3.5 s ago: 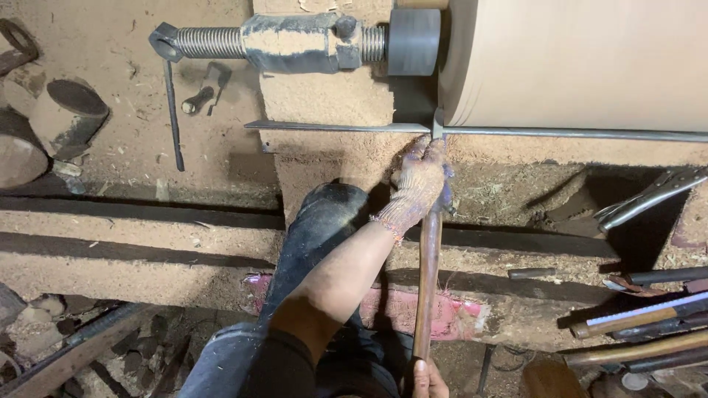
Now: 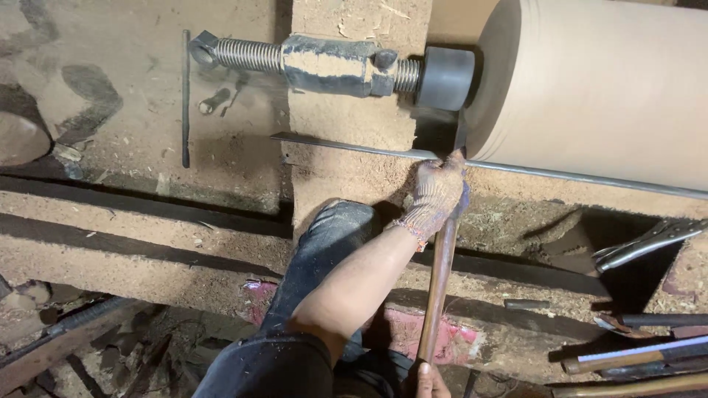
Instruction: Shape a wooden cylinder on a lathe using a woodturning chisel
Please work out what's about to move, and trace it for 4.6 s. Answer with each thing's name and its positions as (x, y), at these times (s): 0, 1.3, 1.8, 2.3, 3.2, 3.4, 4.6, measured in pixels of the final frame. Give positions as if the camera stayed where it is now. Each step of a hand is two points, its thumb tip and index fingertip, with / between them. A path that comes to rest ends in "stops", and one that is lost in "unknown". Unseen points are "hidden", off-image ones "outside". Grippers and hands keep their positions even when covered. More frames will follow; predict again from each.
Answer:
left hand: (461, 149)/(442, 166) (458, 154)/(438, 174) (450, 162)/(455, 173) (435, 163)/(444, 170) (457, 155)/(449, 177) (457, 153)/(456, 182) (463, 158)/(460, 190)
right hand: (428, 366)/(408, 376) (418, 359)/(401, 370) (417, 356)/(404, 372) (416, 350)/(401, 362) (417, 345)/(413, 336) (418, 344)/(403, 351) (422, 360)/(410, 368)

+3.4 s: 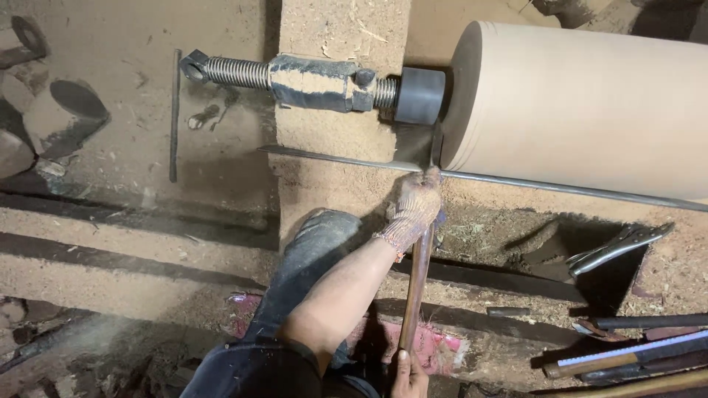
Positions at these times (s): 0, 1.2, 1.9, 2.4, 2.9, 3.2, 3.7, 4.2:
long wooden-handled turning chisel: (420, 263) (424, 268) (421, 265) (420, 265) (425, 269) (424, 280) (420, 270) (421, 264)
left hand: (437, 165)/(437, 193) (442, 170)/(441, 200) (441, 168)/(434, 193) (440, 167)/(424, 181) (442, 172)/(443, 197) (441, 195)/(439, 203) (440, 174)/(441, 191) (441, 168)/(445, 187)
right hand: (404, 353)/(390, 361) (409, 369)/(397, 377) (402, 364)/(390, 369) (401, 361)/(395, 356) (407, 371)/(397, 373) (410, 397)/(405, 389) (404, 373)/(395, 368) (403, 363)/(393, 367)

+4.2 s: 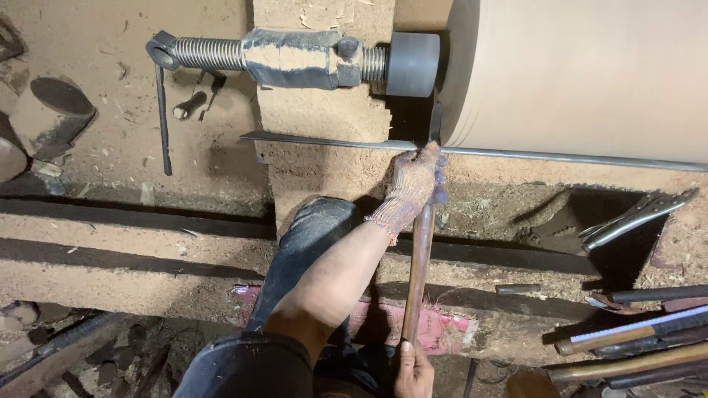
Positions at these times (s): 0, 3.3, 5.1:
long wooden-handled turning chisel: (421, 245) (410, 285) (429, 232)
left hand: (438, 141)/(443, 162) (424, 195)/(435, 206) (432, 136)/(441, 163)
right hand: (408, 346)/(398, 350) (403, 378)/(400, 368) unknown

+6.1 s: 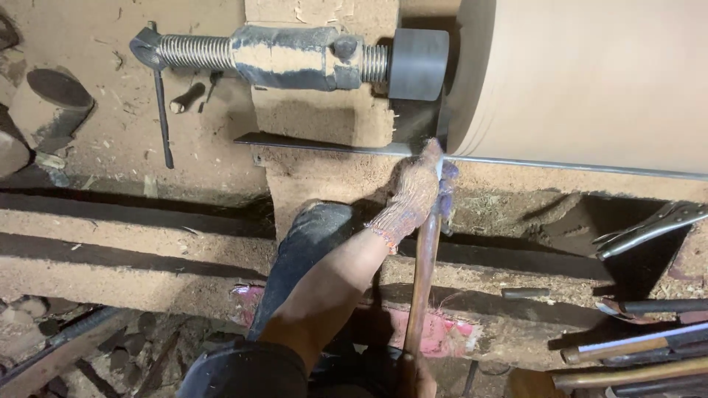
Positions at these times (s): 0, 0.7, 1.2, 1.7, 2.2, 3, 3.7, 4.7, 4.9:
left hand: (438, 137)/(453, 177) (436, 140)/(451, 177) (435, 141)/(450, 174) (436, 140)/(452, 178) (436, 141)/(448, 174) (431, 141)/(446, 173) (435, 141)/(446, 173) (432, 137)/(441, 179) (428, 140)/(433, 181)
right hand: (409, 356)/(399, 360) (410, 352)/(395, 352) (420, 349)/(417, 338) (407, 350)/(402, 342) (407, 350)/(397, 346) (417, 345)/(405, 358) (407, 343)/(405, 335) (409, 340)/(408, 333) (411, 338)/(409, 324)

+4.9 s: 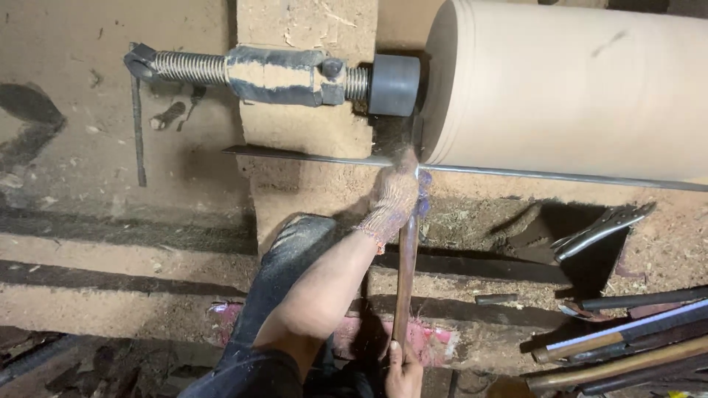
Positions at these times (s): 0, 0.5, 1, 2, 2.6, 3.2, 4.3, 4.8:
long wooden-handled turning chisel: (407, 252) (404, 253) (407, 253) (413, 253) (409, 278) (408, 262) (407, 248) (407, 250)
left hand: (407, 148)/(413, 184) (411, 147)/(425, 182) (413, 147)/(426, 178) (412, 148)/(421, 184) (412, 175)/(431, 188) (418, 156)/(417, 189) (413, 147)/(426, 175) (415, 149)/(428, 178)
right hand: (395, 342)/(392, 330) (387, 347)/(382, 346) (392, 346)/(387, 345) (402, 342)/(393, 357) (401, 389)/(395, 380) (399, 365)/(394, 358) (395, 349)/(384, 350) (395, 349)/(387, 351)

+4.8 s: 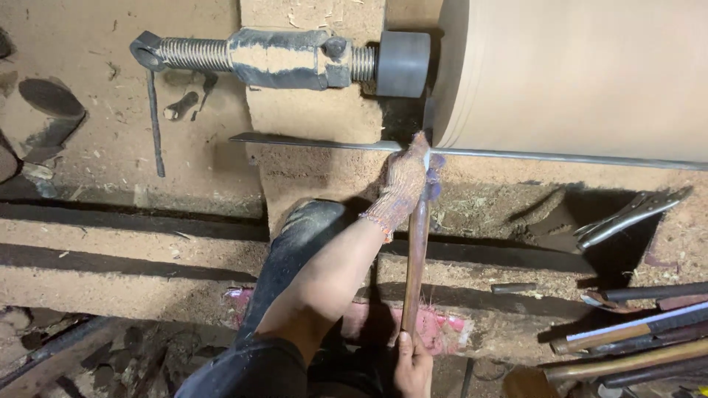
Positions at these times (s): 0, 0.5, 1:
long wooden-handled turning chisel: (417, 237) (413, 253) (415, 240)
right hand: (405, 336)/(398, 337) (402, 352)/(397, 344) (402, 340)/(395, 345)

